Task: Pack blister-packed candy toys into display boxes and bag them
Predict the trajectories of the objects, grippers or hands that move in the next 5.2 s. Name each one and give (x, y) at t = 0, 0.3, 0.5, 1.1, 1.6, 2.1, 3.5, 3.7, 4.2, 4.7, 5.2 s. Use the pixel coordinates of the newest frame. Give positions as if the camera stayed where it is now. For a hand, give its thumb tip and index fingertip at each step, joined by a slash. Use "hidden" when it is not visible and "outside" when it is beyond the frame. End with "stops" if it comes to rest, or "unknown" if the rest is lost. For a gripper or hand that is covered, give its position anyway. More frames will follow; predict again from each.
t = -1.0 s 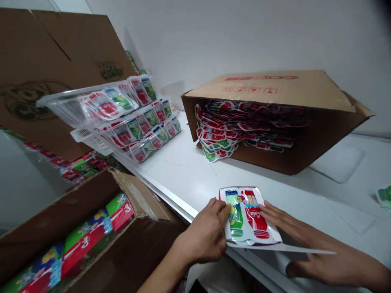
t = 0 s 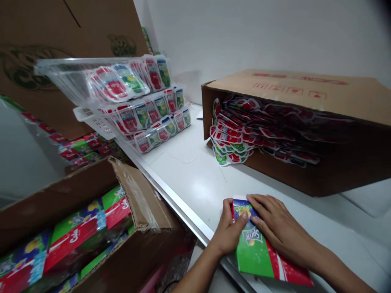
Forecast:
red and green Cola/Sprite display box: (266, 244) (264, 240) (263, 239) (266, 237) (265, 237) (271, 240) (322, 267) (316, 267) (307, 269) (298, 268) (300, 272)
left hand: (247, 213)/(239, 205) (248, 216)/(238, 204) (249, 215)/(238, 203) (249, 200)/(247, 201) (252, 200)/(251, 199) (268, 205)/(266, 200) (292, 225)/(294, 209) (322, 244)/(310, 230) (311, 239)/(291, 230) (283, 240)/(270, 220) (287, 246)/(280, 236)
right hand: (255, 220)/(247, 197) (257, 214)/(250, 204) (255, 212)/(248, 203) (276, 208)/(269, 204) (271, 202)/(268, 198) (279, 201)/(276, 204) outside outside outside/(333, 265) outside/(302, 237) outside/(302, 235)

